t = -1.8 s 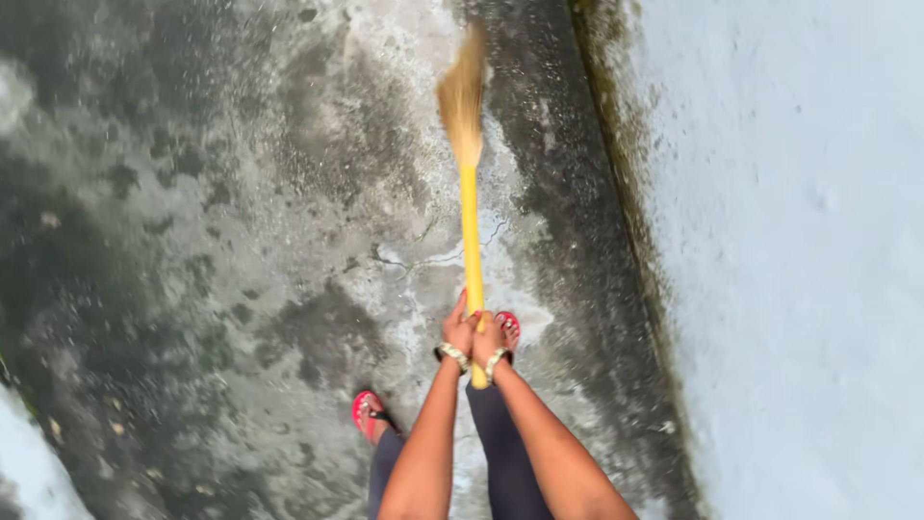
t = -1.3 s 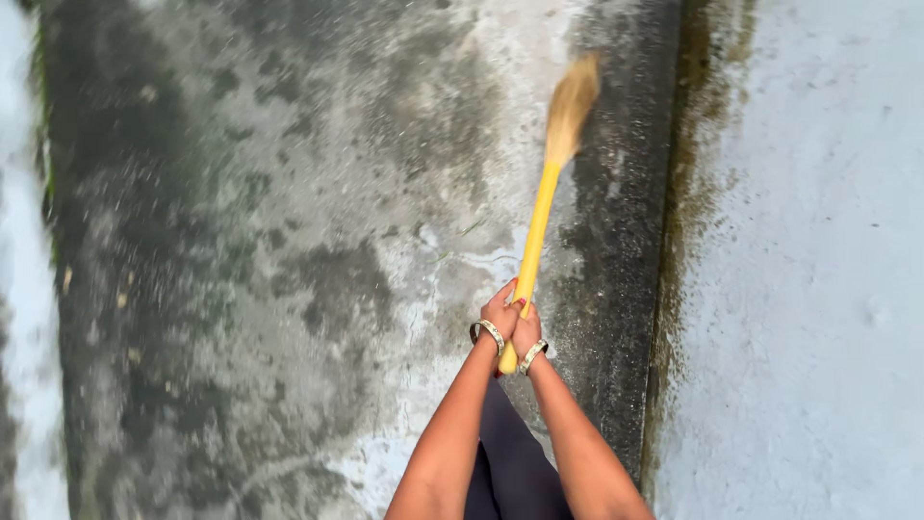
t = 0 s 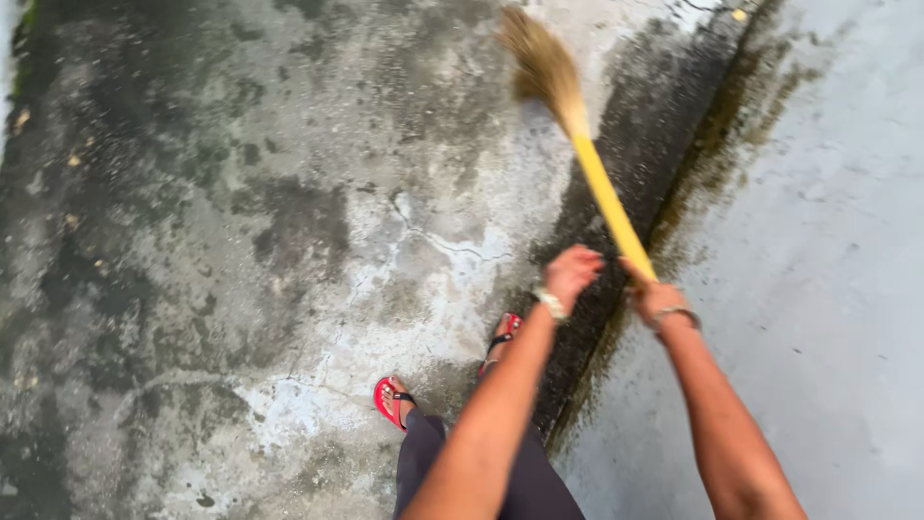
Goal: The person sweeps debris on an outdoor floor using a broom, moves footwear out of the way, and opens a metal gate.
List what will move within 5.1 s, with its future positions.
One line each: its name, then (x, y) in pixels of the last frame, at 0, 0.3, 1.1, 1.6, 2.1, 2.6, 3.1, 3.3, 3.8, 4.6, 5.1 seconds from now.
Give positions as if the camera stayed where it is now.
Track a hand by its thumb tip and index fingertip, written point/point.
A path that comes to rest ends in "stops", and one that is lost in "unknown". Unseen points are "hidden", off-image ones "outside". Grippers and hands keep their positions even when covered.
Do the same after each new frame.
grass broom with yellow handle: (591, 162) (482, 230) (615, 123) (419, 300) (568, 61) (355, 112) outside outside (346, 10) outside outside
left hand: (578, 252)/(586, 248) (479, 296)/(489, 291) (516, 278)/(523, 280) (459, 297)/(481, 308) (503, 176)/(514, 190) (406, 93)/(424, 116) (417, 43)/(423, 59) (420, 28)/(431, 46) outside outside outside
right hand: (630, 295)/(622, 268) (561, 371)/(553, 346) (666, 253)/(664, 241) (523, 341)/(517, 334) (597, 162)/(603, 146) (467, 187)/(455, 181) (562, 47)/(559, 35) (478, 75)/(481, 67) (422, 44)/(425, 48) outside outside

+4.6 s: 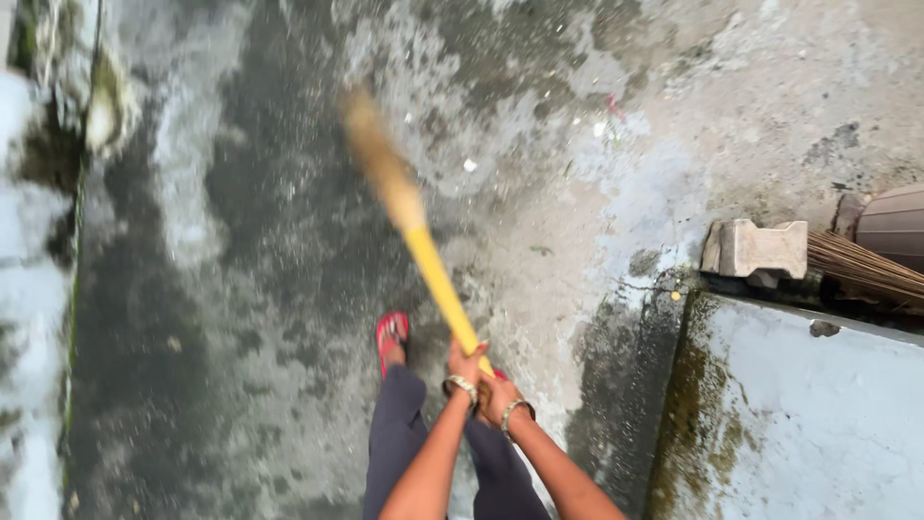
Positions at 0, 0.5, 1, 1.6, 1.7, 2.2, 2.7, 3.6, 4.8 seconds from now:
grass broom with yellow handle: (422, 248) (472, 165) (371, 130) (526, 282) (511, 390) (496, 280) (481, 28) (433, 95) (328, 32)
left hand: (489, 335)/(462, 317) (474, 263)/(457, 241) (412, 197)/(403, 199) (417, 299)/(412, 301) (386, 303)/(379, 308) (362, 187)/(355, 198) (372, 76)/(370, 100) (342, 60)/(341, 82) outside/(239, 12)
right hand: (482, 389)/(479, 372) (437, 298)/(451, 272) (392, 241)/(394, 210) (402, 401)/(432, 402) (362, 428)/(387, 445) (405, 264)/(409, 278) (364, 116)/(394, 126) (320, 97)/(325, 117) outside/(233, 2)

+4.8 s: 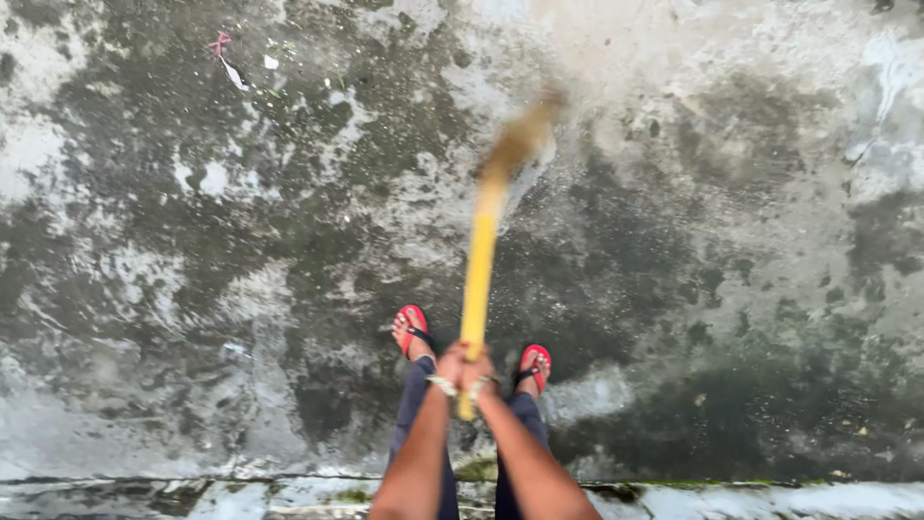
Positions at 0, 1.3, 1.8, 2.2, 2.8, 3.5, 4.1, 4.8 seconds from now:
grass broom with yellow handle: (482, 246) (439, 60) (578, 24) outside outside outside outside outside
left hand: (479, 331)/(484, 323) (455, 179)/(457, 174) (540, 103)/(535, 101) (518, 65)/(489, 60) outside outside outside outside
right hand: (458, 344)/(468, 333) (450, 203)/(457, 199) (514, 102)/(520, 109) (506, 71)/(518, 79) outside outside outside outside

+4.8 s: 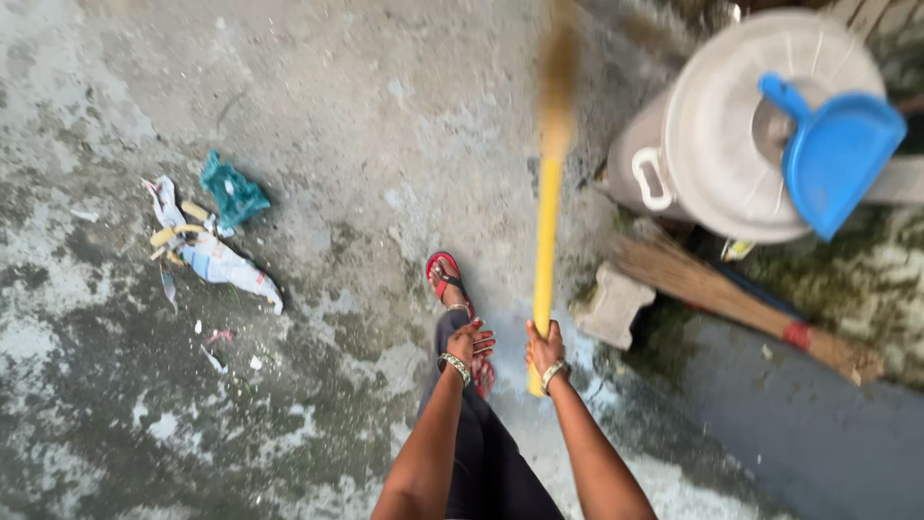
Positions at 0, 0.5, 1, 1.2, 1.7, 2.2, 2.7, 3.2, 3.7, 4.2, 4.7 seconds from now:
grass broom with yellow handle: (549, 195) (460, 121) (442, 10) (410, 4) (367, 30) outside outside (225, 46) (356, 4) (306, 226) (414, 191)
crumpled teal plastic bag: (232, 192) (232, 192) (232, 192) (232, 192) (232, 192) (232, 192) (232, 192) (232, 192) (232, 192) (209, 207) (197, 260)
left hand: (479, 320)/(486, 318) (443, 215)/(458, 211) (407, 184)/(413, 188) (394, 173)/(402, 177) (368, 139)/(378, 144) (366, 77)/(377, 80) (331, 94)/(344, 96) (350, 136)/(362, 135) (312, 222)/(325, 223) (360, 310)/(369, 307) (403, 347)/(417, 336)
right hand: (528, 320)/(535, 326) (486, 215)/(504, 215) (508, 134)/(524, 108) (446, 115)/(461, 109) (489, 77)/(493, 50) (404, 16)/(413, 4) outside (340, 26)/(336, 10) (399, 86)/(414, 97) (399, 275)/(403, 254) (513, 293)/(512, 256)

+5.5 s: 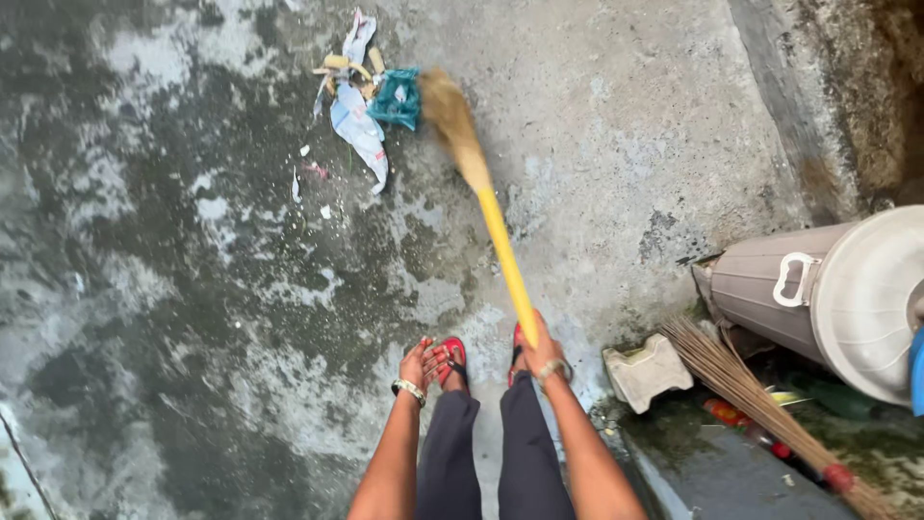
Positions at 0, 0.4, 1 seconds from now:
grass broom with yellow handle: (492, 217) (564, 285) (559, 289)
left hand: (424, 334)/(436, 335) (434, 332)/(444, 335) (553, 293)/(544, 287)
right hand: (519, 337)/(538, 307) (522, 363)/(537, 356) (570, 410)/(581, 377)

